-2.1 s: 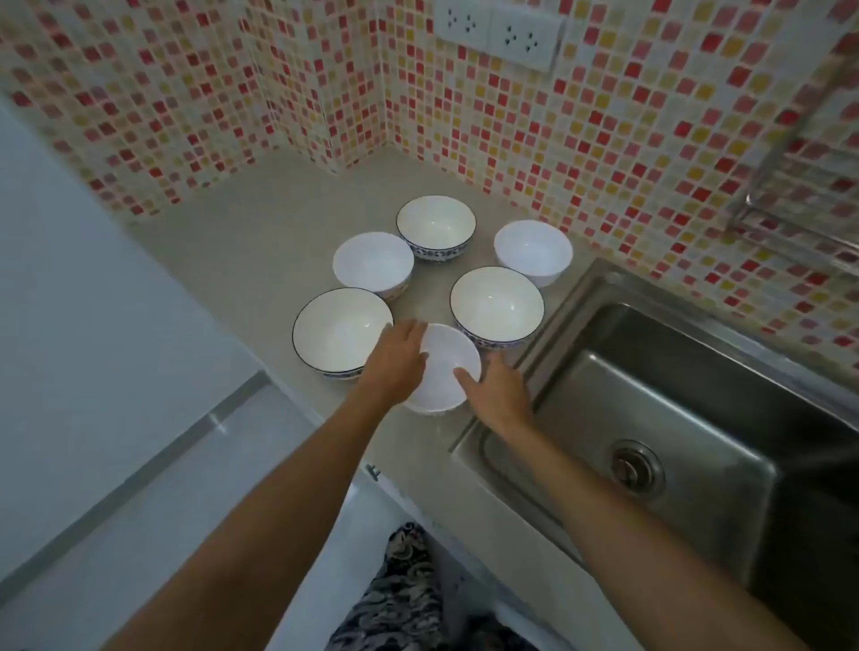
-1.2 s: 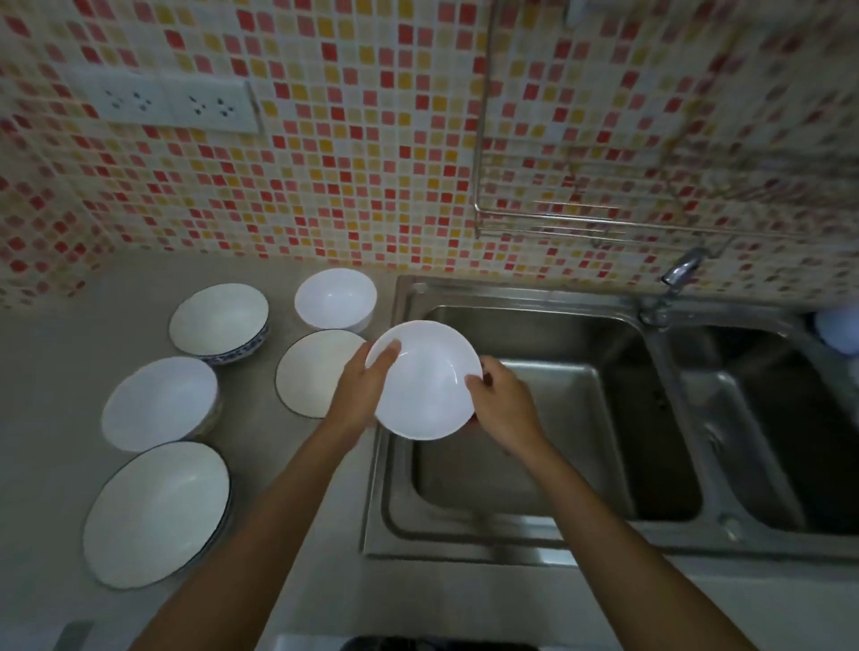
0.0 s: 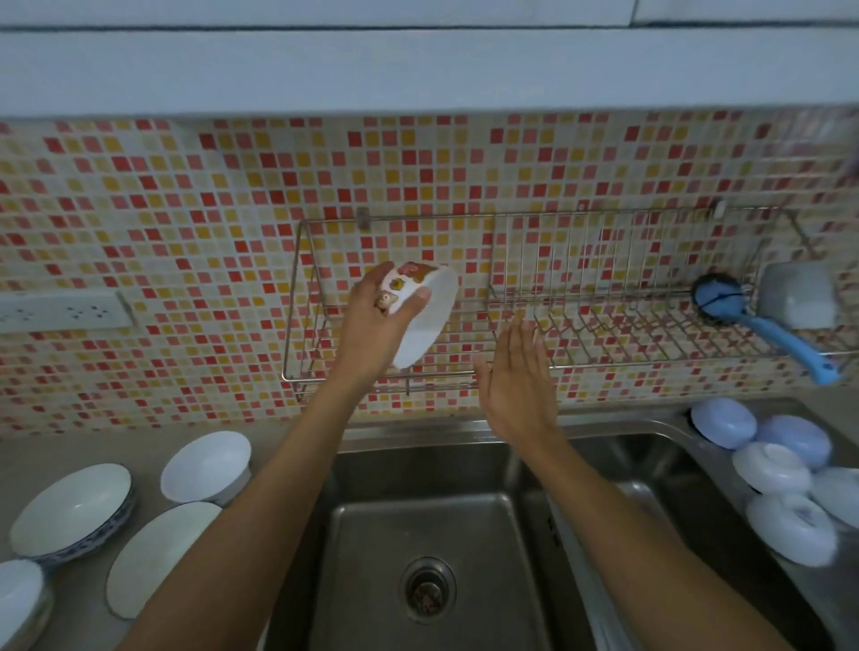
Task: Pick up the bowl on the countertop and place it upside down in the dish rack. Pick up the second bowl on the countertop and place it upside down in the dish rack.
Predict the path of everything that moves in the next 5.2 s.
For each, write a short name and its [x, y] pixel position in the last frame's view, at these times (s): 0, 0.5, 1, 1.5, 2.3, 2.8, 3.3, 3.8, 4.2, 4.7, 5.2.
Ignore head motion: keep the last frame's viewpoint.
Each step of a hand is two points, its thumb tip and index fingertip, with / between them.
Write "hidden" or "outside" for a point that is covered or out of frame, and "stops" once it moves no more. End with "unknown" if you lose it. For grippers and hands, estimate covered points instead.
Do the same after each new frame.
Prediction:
white bowl with cartoon print: [419, 311] [461, 330] [454, 332] [453, 326] stops
white bowl with line drawings: [19, 604] [19, 604] [19, 604] [19, 604] [19, 604] [19, 604] [19, 604] [3, 605] [9, 569] [188, 465] [307, 336]
left hand: [423, 285]/[392, 258] [474, 364]/[474, 309] [466, 348]/[469, 314] [456, 344]/[456, 310] [377, 392]/[370, 358] outside outside outside outside [58, 456]/[109, 446] [209, 310]/[241, 306]
right hand: [479, 356]/[510, 323] [479, 356]/[509, 328] [482, 355]/[510, 332] [481, 358]/[508, 333] [421, 398]/[447, 358] outside/[51, 628] outside/[2, 619] outside outside/[29, 543] [185, 468]/[202, 449] [404, 319]/[416, 308]

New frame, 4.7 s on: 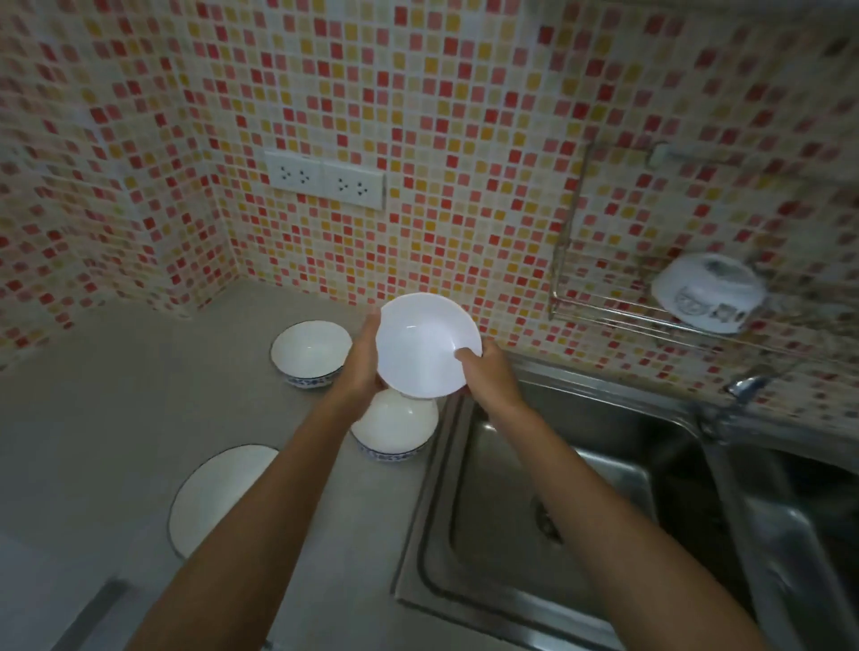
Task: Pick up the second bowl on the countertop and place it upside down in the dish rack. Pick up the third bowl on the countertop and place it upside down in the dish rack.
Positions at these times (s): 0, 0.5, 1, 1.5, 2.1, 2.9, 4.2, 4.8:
white bowl with line drawings: [427, 345] [592, 262] [657, 256] [600, 269] [613, 268] [605, 267] stops
white bowl with red floral print: [411, 350] [411, 350] [411, 350] [411, 350] [411, 350] [411, 350] [440, 332] [523, 322]
left hand: [385, 305]/[403, 309] [573, 212]/[574, 216] [700, 278]/[698, 216] [630, 309]/[647, 247] [661, 294]/[641, 267] [620, 327]/[613, 283] [413, 306]/[405, 312] [486, 275]/[498, 276]
right hand: [460, 348]/[463, 336] [730, 273]/[728, 264] [735, 303]/[755, 284] [724, 312]/[746, 292] [724, 315]/[742, 297] [639, 366]/[671, 334] [461, 352]/[468, 338] [654, 340]/[639, 340]

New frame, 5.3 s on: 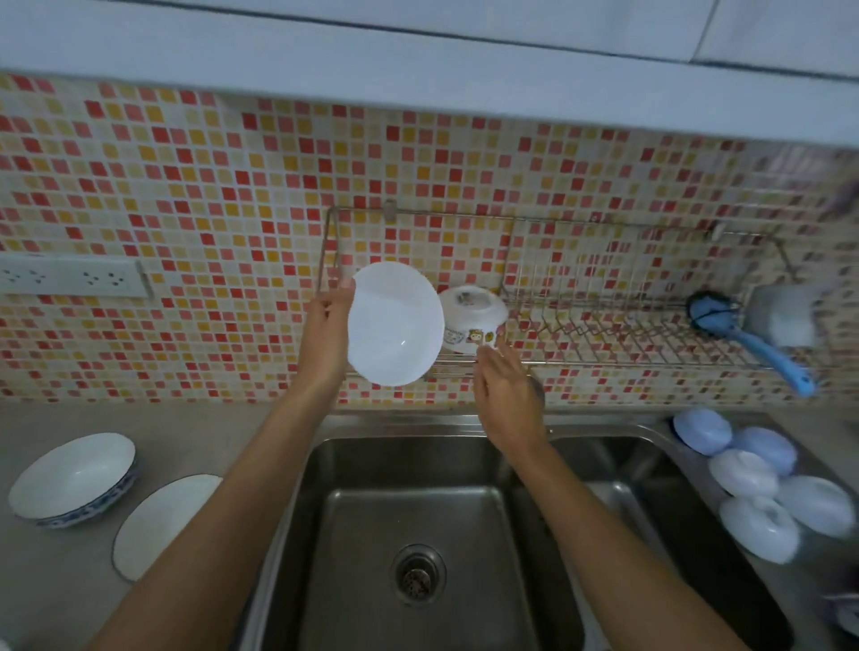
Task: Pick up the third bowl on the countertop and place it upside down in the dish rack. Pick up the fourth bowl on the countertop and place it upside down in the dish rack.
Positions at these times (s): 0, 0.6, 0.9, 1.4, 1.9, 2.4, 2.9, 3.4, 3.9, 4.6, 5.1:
white bowl with red floral print: [393, 323] [466, 294] [471, 297] [470, 314] stops
blue-patterned ceramic bowl: [161, 523] [161, 523] [161, 523] [161, 523] [161, 523] [161, 523] [161, 523] [178, 524] [199, 402] [370, 291] [395, 240]
left hand: [345, 277]/[350, 280] [487, 324]/[474, 264] [490, 336]/[487, 277] [474, 344]/[481, 290] [405, 324]/[391, 300] [377, 388]/[360, 346] [138, 539]/[106, 515] [129, 554]/[137, 534] [141, 379]/[169, 369] [310, 256]/[320, 251] [399, 241]/[375, 203]
right hand: [480, 380]/[484, 358] [487, 355]/[499, 338] [488, 356]/[500, 338] [488, 356]/[498, 339] [471, 341]/[491, 313] [412, 409]/[439, 363] [208, 526]/[264, 471] [233, 533]/[249, 504] [260, 413]/[269, 379] [445, 326]/[487, 294] [448, 328]/[484, 297]

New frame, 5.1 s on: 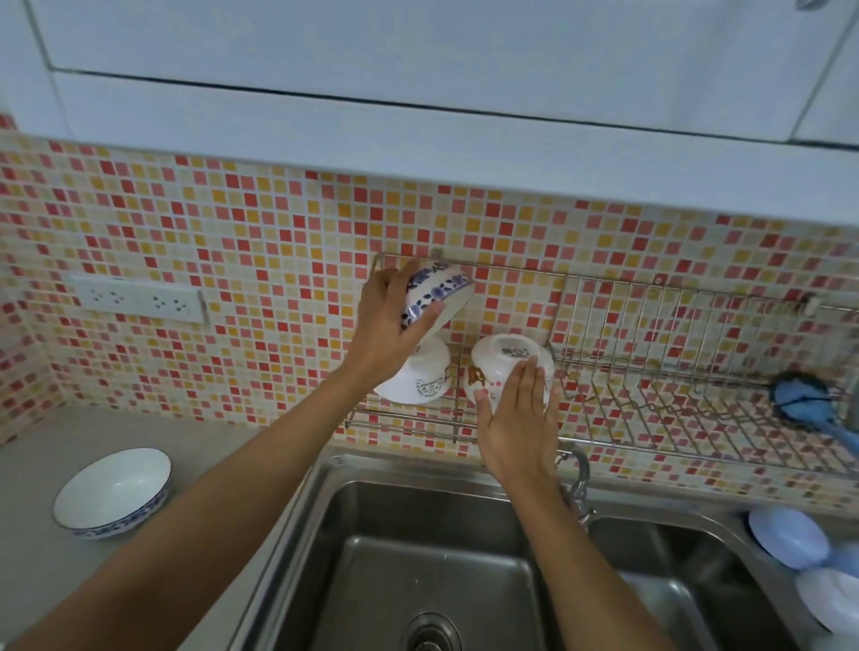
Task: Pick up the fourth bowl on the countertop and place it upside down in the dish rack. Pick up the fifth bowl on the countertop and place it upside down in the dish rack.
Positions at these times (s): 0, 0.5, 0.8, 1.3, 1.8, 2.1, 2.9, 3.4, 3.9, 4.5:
blue-patterned ceramic bowl: [434, 297] [419, 344] [416, 360] [417, 363] [416, 367] stops
large blue-patterned ceramic bowl: outside outside outside outside outside outside outside outside [73, 624] [320, 487]
left hand: [437, 299]/[417, 257] [447, 375]/[447, 337] [442, 390]/[445, 339] [440, 404]/[449, 349] [436, 384]/[442, 351] [411, 376]/[405, 351] outside outside [20, 602]/[24, 611] [245, 438]/[299, 436]
right hand: [482, 390]/[526, 359] [483, 390]/[526, 361] [484, 391]/[525, 362] [486, 390]/[525, 363] [485, 393]/[524, 365] [483, 396]/[519, 374] outside/[149, 567] outside [148, 617]/[164, 595] [368, 474]/[376, 460]

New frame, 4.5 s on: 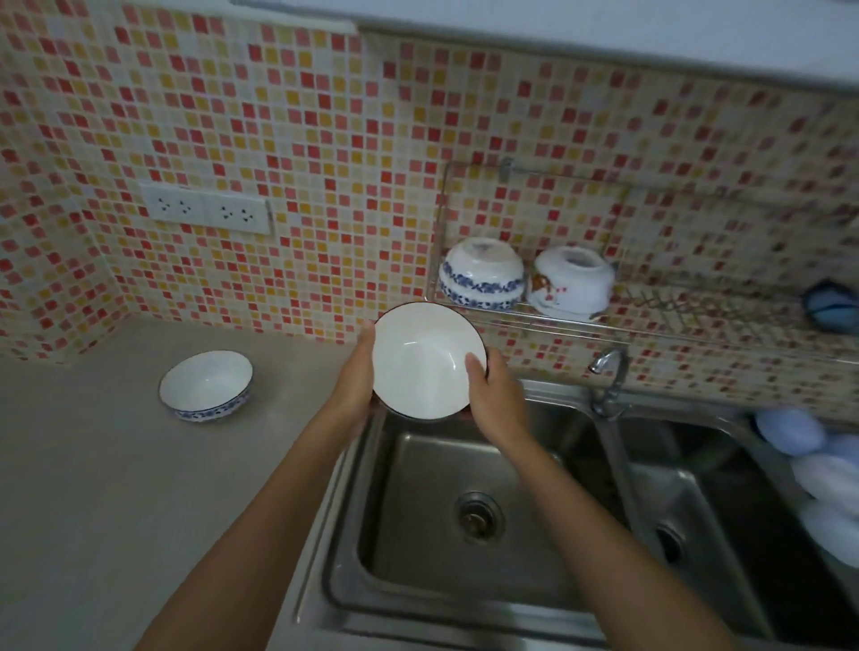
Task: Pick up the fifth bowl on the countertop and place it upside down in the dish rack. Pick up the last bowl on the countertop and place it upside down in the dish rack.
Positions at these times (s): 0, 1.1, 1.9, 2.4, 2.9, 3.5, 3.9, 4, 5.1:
large blue-patterned ceramic bowl: [428, 361] [588, 205] [573, 280] stops
left hand: [370, 316]/[407, 320] [622, 208]/[614, 166] [594, 304]/[607, 252] [576, 292]/[589, 257] [587, 284]/[585, 248] [529, 296]/[494, 260] [455, 328]/[435, 283] [377, 328]/[355, 292] [186, 392]/[186, 401]
right hand: [468, 352]/[468, 344] [574, 304]/[642, 275] [603, 308]/[629, 276] [595, 333]/[612, 309] [596, 340]/[606, 319] [586, 308]/[598, 279] [478, 324]/[488, 291] [409, 338]/[415, 311] [244, 408]/[247, 398]

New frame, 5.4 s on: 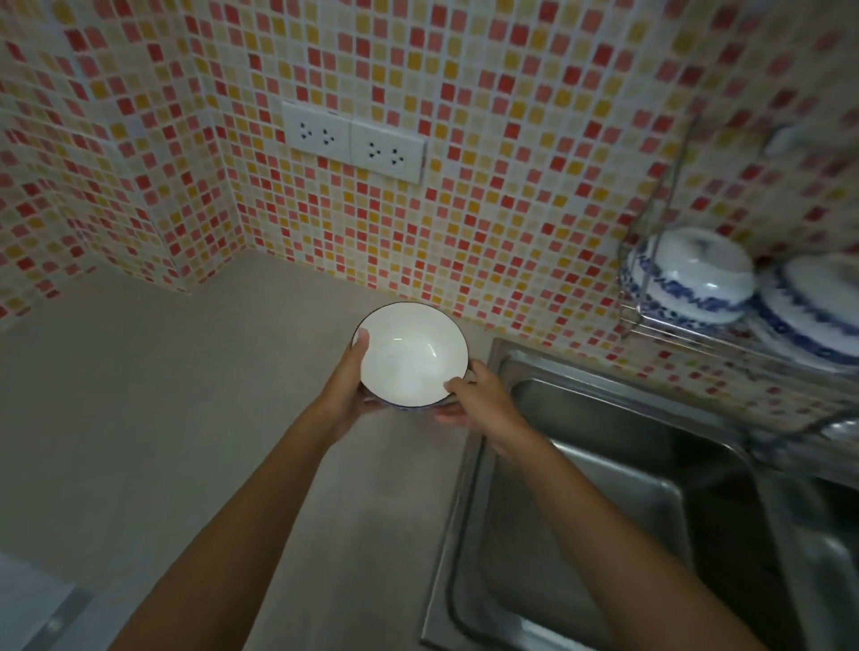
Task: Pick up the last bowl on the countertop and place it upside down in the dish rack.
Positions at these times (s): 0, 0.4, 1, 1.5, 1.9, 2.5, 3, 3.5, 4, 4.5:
large blue-patterned ceramic bowl: [809, 311] [809, 311] [809, 311] [809, 311] [809, 311] [809, 311] [809, 311] [809, 311] [832, 316] outside
blue-patterned ceramic bowl: [411, 354] [596, 302] [817, 246] [822, 213] [744, 252] [732, 271] [738, 276] [765, 279] [773, 275] [773, 275]
left hand: [366, 325]/[384, 328] [556, 254]/[579, 247] outside/[824, 143] [854, 258]/outside [757, 311]/[799, 261] [756, 326]/[771, 233] [745, 335]/[777, 264] [772, 315]/[765, 242] [766, 326]/[729, 254] [771, 338]/[748, 273]
right hand: [446, 386]/[449, 359] [763, 327]/[751, 308] [826, 358]/outside [833, 360]/outside [831, 359]/outside [828, 359]/outside [840, 364]/outside [840, 358]/outside [825, 341]/outside outside

